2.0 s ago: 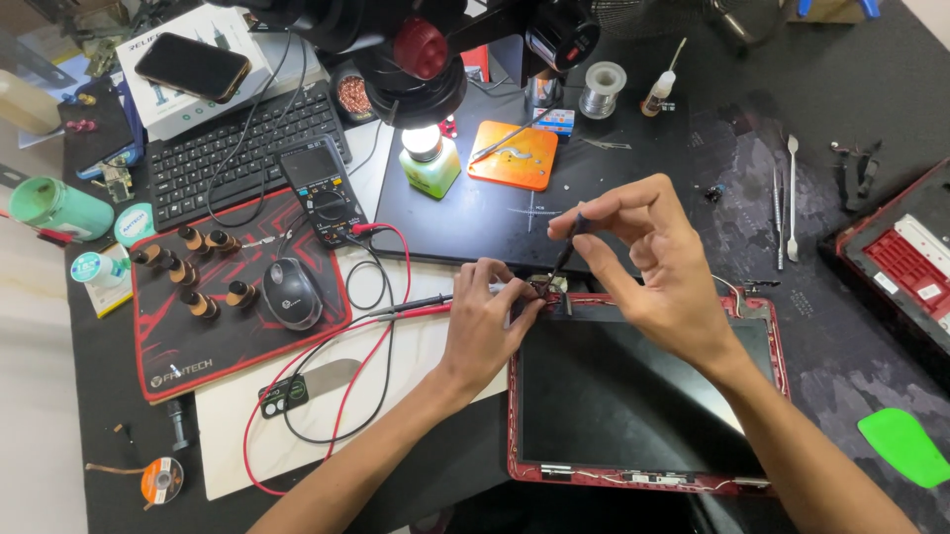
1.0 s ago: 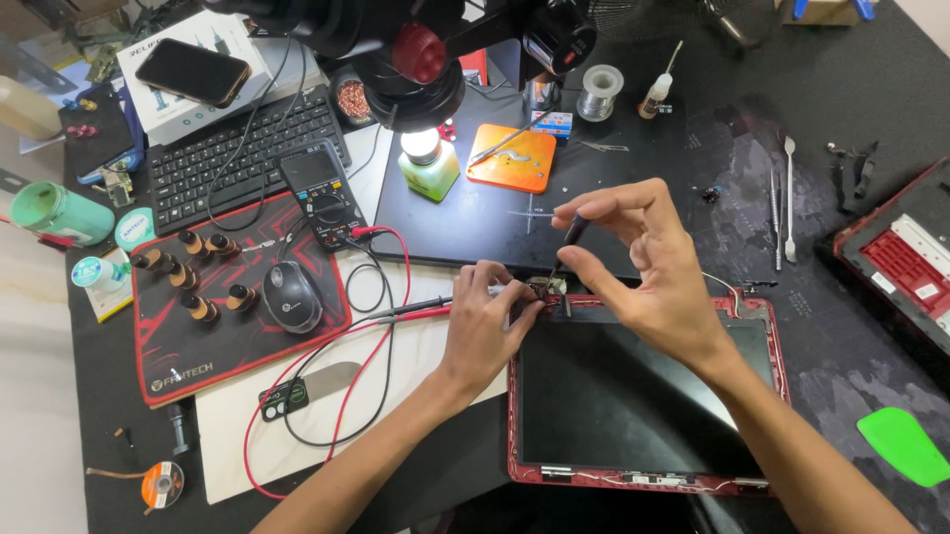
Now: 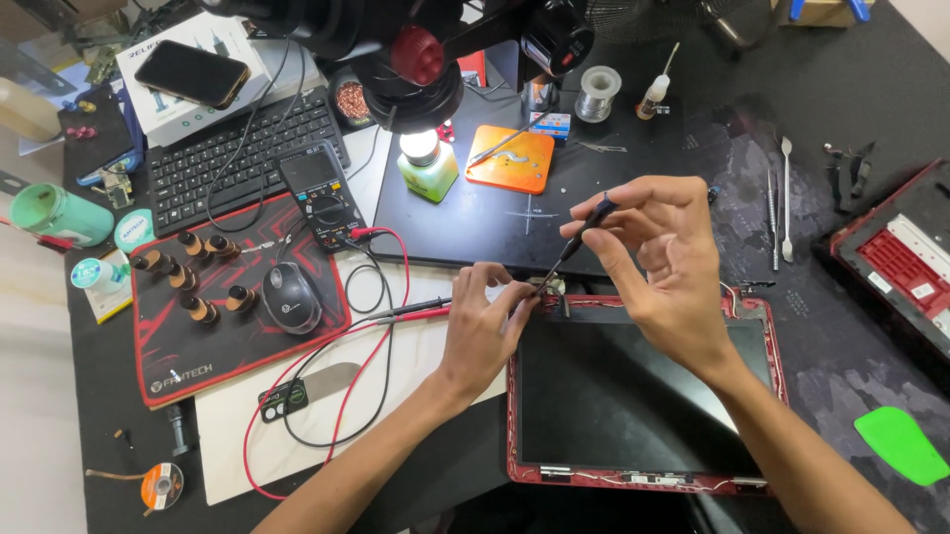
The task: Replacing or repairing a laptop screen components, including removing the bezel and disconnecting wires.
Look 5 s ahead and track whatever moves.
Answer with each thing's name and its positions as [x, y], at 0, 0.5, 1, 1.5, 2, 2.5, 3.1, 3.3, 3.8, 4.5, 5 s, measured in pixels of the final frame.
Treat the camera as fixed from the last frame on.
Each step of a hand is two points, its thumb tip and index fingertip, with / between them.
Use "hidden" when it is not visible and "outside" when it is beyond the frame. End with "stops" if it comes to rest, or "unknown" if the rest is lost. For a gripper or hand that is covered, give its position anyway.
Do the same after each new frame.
precision screwdriver with blue cap: [576, 240] [691, 271] [839, 365] [843, 372] [841, 375] [840, 375] [838, 375] [838, 374] [836, 372] [829, 374] [829, 380]
left hand: [535, 303]/[528, 293] [529, 294]/[522, 291] [699, 234]/[706, 219] [704, 187]/[721, 167] [716, 171]/[725, 160] [711, 172]/[720, 167] [701, 170]/[722, 159] [703, 171]/[716, 165] [707, 171]/[715, 167] [702, 174]/[714, 165] [611, 248]/[609, 219]
right hand: [591, 241]/[619, 197] [707, 291]/[697, 252] [713, 346]/[694, 306] [714, 351]/[699, 311] [712, 344]/[696, 309] [710, 341]/[698, 307] [713, 337]/[699, 308] [714, 336]/[698, 305] [711, 337]/[697, 305] stops

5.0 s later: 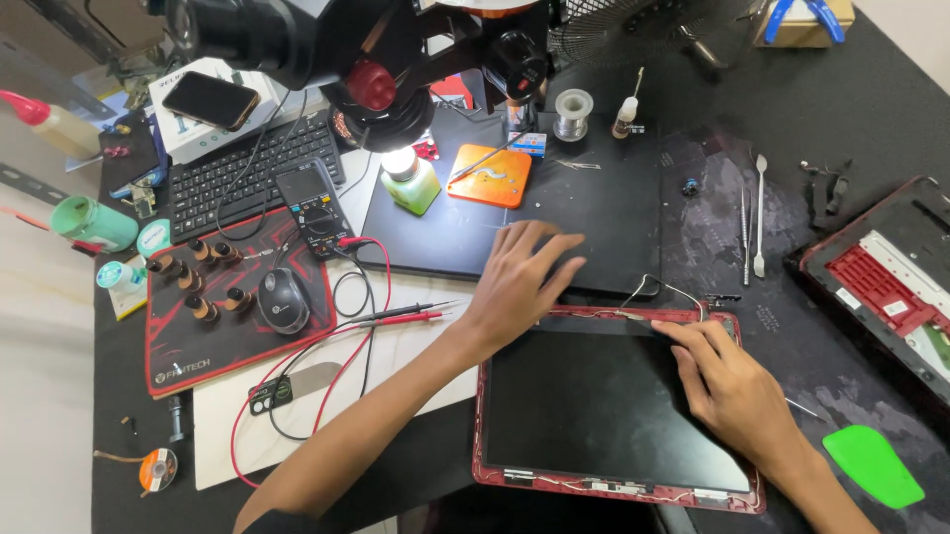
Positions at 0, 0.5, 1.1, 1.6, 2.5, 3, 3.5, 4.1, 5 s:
precision screwdriver with blue cap: [794, 403] [654, 333] [634, 329] [614, 323] [630, 279] [844, 280] [837, 282] [832, 268] [827, 259]
left hand: [578, 266]/[576, 237] [471, 311]/[468, 288] [476, 319]/[482, 293] [475, 317]/[481, 293] [464, 311]/[478, 286] [505, 302]/[518, 283] [661, 324]/[679, 309] [776, 306]/[792, 280] [801, 300]/[796, 277]
right hand: [675, 355]/[662, 325] [665, 355]/[648, 319] [644, 355]/[628, 313] [627, 356]/[607, 302] [621, 288]/[650, 249] [844, 287]/[921, 276] [832, 287]/[905, 274] [811, 275]/[884, 249] [827, 273]/[881, 241]

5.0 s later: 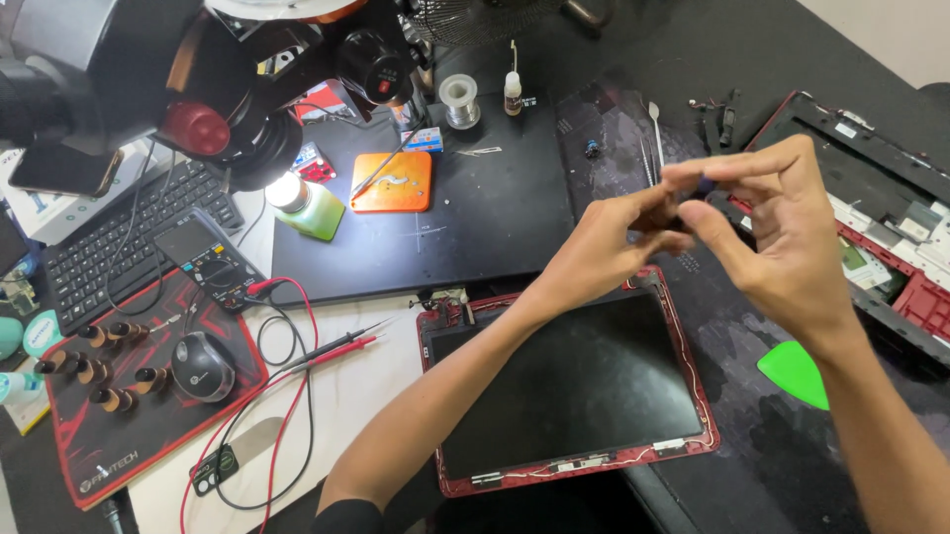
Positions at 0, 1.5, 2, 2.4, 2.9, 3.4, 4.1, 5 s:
left hand: [685, 239]/[678, 217] [695, 250]/[680, 228] [683, 242]/[687, 212] [682, 236]/[687, 212] [685, 244]/[678, 210] [685, 252]/[662, 229] [684, 255]/[658, 227] [631, 284]/[634, 261]
right hand: [690, 210]/[725, 171] [699, 207]/[734, 184] [703, 196]/[738, 165] [702, 193]/[732, 163] [692, 210]/[724, 175] [693, 213]/[732, 181] [691, 215]/[727, 178] [708, 203]/[741, 168]

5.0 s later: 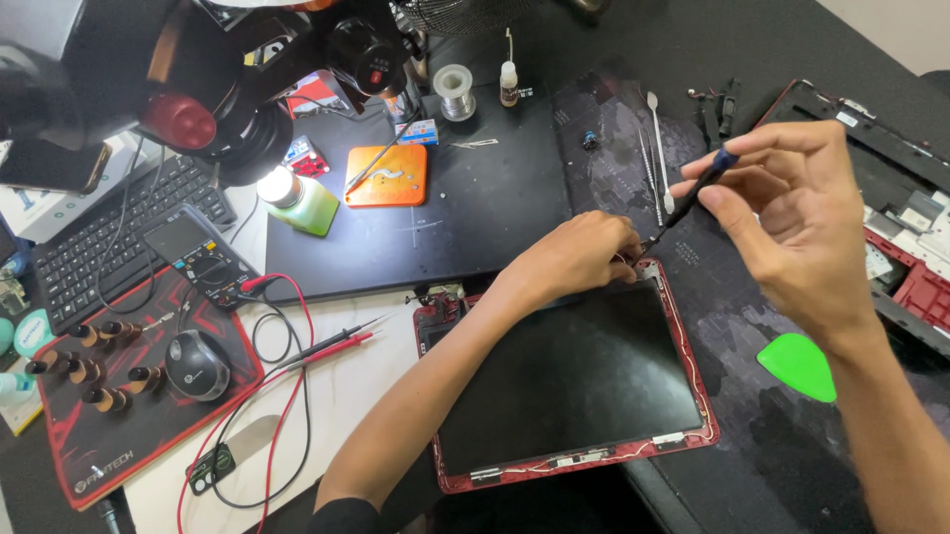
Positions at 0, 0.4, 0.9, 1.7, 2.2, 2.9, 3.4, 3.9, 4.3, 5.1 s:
precision screwdriver with blue cap: [692, 196] [734, 177] [724, 163] [707, 233] [726, 220] [735, 213] [677, 233] [620, 235] [631, 249] [620, 279]
small metal hinge bracket: [649, 245] [649, 245] [650, 238] [653, 256] [681, 246] [684, 234] [623, 248] [558, 243] [572, 250] [564, 262]
left hand: [630, 278]/[633, 255] [633, 258]/[636, 247] [634, 249]/[640, 241] [645, 254]/[654, 245] [599, 160]/[577, 163] [570, 146]/[586, 121] [583, 280]/[608, 244] [539, 262]/[547, 252] [555, 281]/[562, 274] [547, 263]/[548, 263]
right hand: [707, 195]/[741, 158] [766, 163]/[822, 125] [721, 181]/[734, 130] [670, 246]/[660, 227] [691, 239]/[684, 225] [695, 230]/[692, 218] [637, 251]/[635, 231] [578, 254]/[573, 242] [586, 263]/[587, 254] [581, 286]/[562, 250]

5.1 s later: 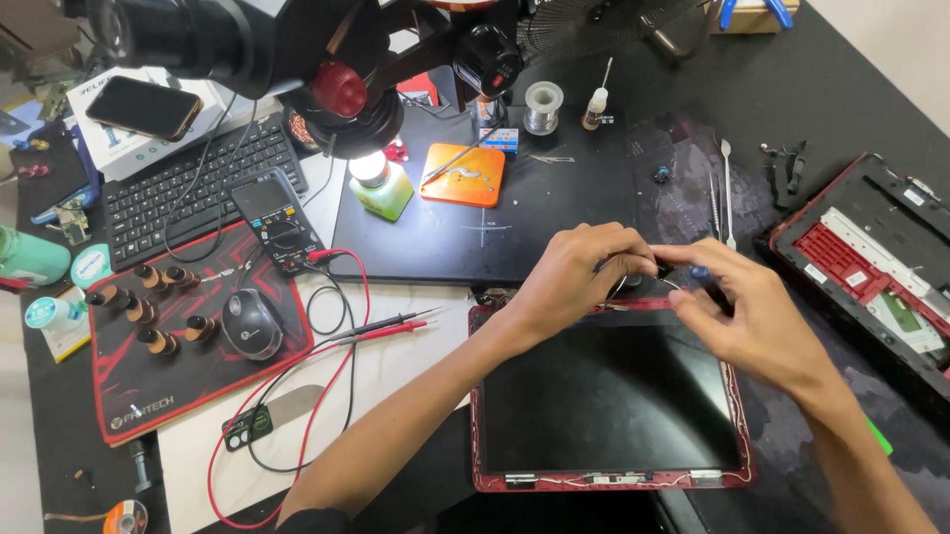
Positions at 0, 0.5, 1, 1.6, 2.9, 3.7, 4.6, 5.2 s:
precision screwdriver with blue cap: [712, 289] [707, 277] [704, 274] [706, 276] [764, 217] [546, 237] [484, 296] [457, 309]
small metal hinge bracket: [658, 266] [658, 272] [661, 267] [656, 269] [748, 215] hidden [727, 216] [727, 216]
left hand: [646, 263]/[645, 263] [637, 278]/[649, 272] [640, 274]/[648, 266] [637, 270]/[646, 260] [620, 225]/[631, 209] [447, 296]/[454, 285] [459, 326]/[464, 318] [473, 349]/[480, 321]
right hand: [671, 290]/[657, 254] [663, 289]/[662, 251] [662, 286]/[665, 251] [658, 283]/[663, 252] [745, 224]/[771, 220] [548, 246]/[591, 195] [488, 312]/[511, 273] [473, 315]/[472, 292]

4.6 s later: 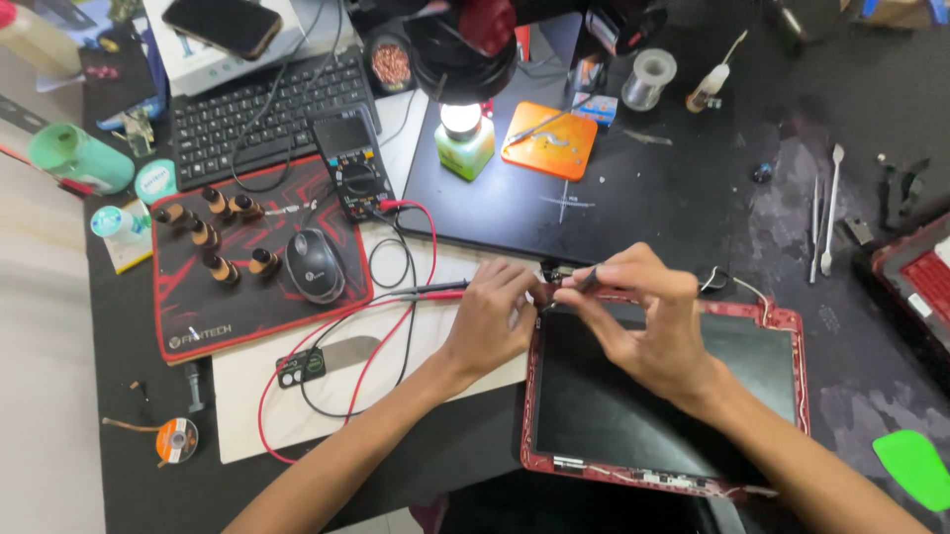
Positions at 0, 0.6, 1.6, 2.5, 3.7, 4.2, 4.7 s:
precision screwdriver with blue cap: [580, 282] [553, 292] [564, 285] [560, 293] [561, 289] [564, 281] [579, 248]
left hand: [527, 305]/[534, 297] [537, 330]/[548, 302] [540, 334]/[537, 319] [536, 331]/[542, 311] [537, 332]/[538, 314] [538, 329]/[542, 310] [538, 325]/[537, 317]
right hand: [576, 298]/[622, 263] [567, 300]/[573, 277] [568, 310]/[584, 284] [571, 320]/[575, 290] [574, 304]/[577, 276] [566, 301]/[578, 270] [581, 271]/[572, 227]

